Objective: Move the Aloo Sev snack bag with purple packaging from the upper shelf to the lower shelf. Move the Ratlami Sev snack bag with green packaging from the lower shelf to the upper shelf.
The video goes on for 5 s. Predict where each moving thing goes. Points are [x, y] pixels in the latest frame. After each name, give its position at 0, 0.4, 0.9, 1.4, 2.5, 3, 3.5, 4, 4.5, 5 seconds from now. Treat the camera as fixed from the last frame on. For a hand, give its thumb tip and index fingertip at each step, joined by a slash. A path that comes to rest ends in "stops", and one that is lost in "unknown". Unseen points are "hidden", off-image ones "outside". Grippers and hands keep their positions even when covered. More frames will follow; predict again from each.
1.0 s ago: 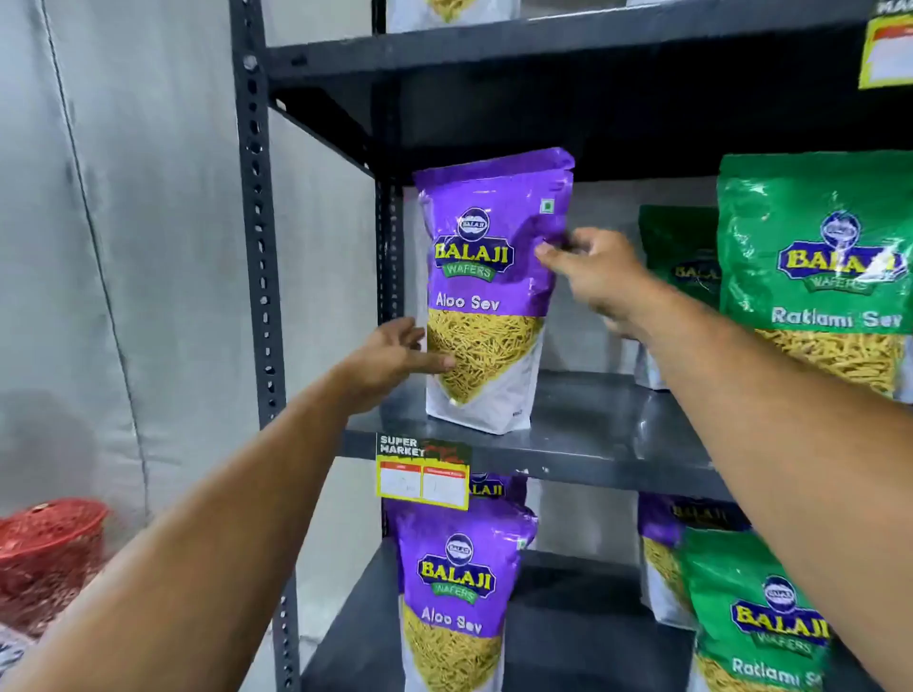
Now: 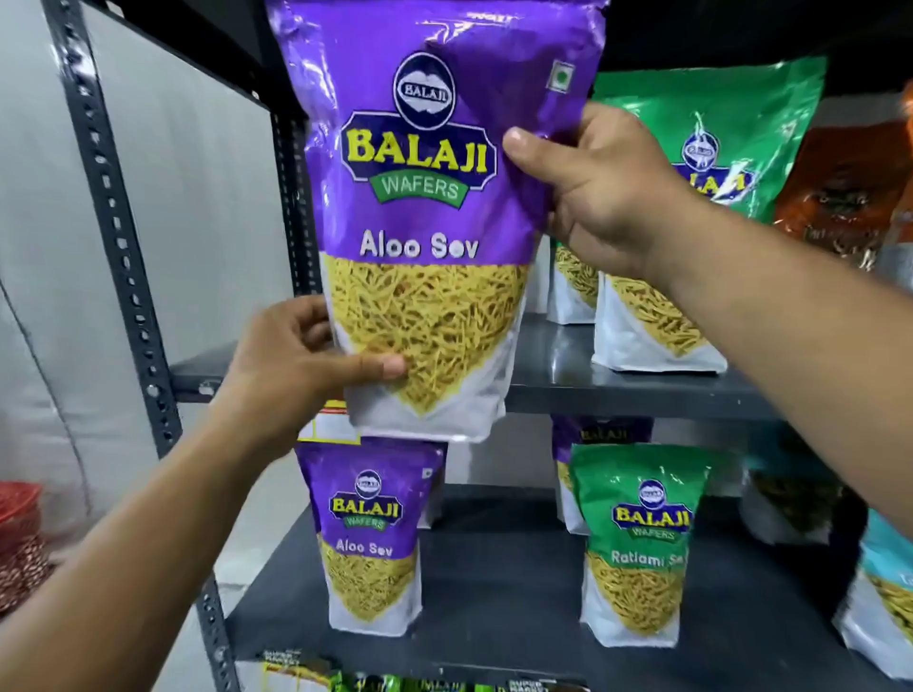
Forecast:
purple Aloo Sev snack bag: [428, 221] [550, 561] [521, 562] [512, 541] [503, 546] stops
green Ratlami Sev snack bag: [642, 542] [642, 542] [642, 542] [642, 542] [644, 531] [743, 583] [667, 541] [491, 212] [491, 225] [486, 257]
left hand: [402, 385]/[387, 322] outside/[469, 611] [506, 651]/[468, 593] [487, 644]/[456, 601] [658, 643]/[610, 584] outside/[693, 653] outside/[599, 645] [487, 383]/[460, 346] [490, 353]/[468, 325] [474, 676]/[438, 579]
right hand: [501, 148]/[489, 129] [576, 478]/[564, 455] [543, 518]/[542, 505] [545, 577]/[556, 541] [670, 492]/[666, 470] [770, 520]/[770, 499] [698, 426]/[693, 404] [506, 85]/[572, 99] [504, 140]/[575, 145] [580, 469]/[601, 432]

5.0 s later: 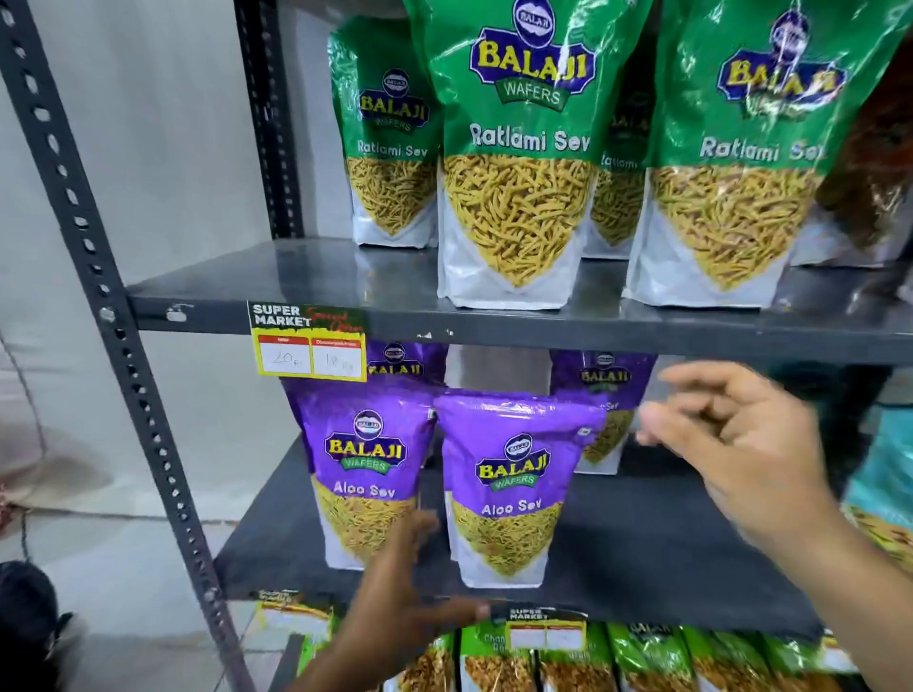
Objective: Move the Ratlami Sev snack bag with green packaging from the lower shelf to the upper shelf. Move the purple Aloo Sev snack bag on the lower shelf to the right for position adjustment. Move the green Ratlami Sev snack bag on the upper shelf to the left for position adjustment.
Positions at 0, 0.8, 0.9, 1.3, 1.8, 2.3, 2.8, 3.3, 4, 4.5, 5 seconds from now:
purple Aloo Sev snack bag: [511, 488] [524, 490] [540, 492] [656, 486] [652, 485] [645, 482] [624, 485] [624, 484] [652, 460] stops
green Ratlami Sev snack bag: [525, 128] [525, 128] [525, 128] [525, 128] [525, 128] [525, 128] [525, 128] [525, 128] [525, 128] [524, 131] [369, 128]
left hand: [497, 617]/[451, 521] [506, 583]/[482, 548] [526, 590]/[501, 551] [643, 578]/[612, 546] [644, 571]/[614, 536] [647, 576]/[609, 529] [611, 581]/[608, 542] [609, 581]/[605, 542] [511, 255]/[386, 130] [508, 285]/[494, 215] [358, 273]/[364, 220]
right hand: [639, 409]/[659, 369] [554, 428]/[559, 408] [573, 426]/[576, 407] [706, 417]/[699, 403] [712, 423]/[701, 409] [721, 460]/[710, 420] [670, 584]/[671, 530] [671, 584]/[670, 532] [783, 159]/[833, 17] [543, 41]/[609, 50] [375, 67]/[422, 73]

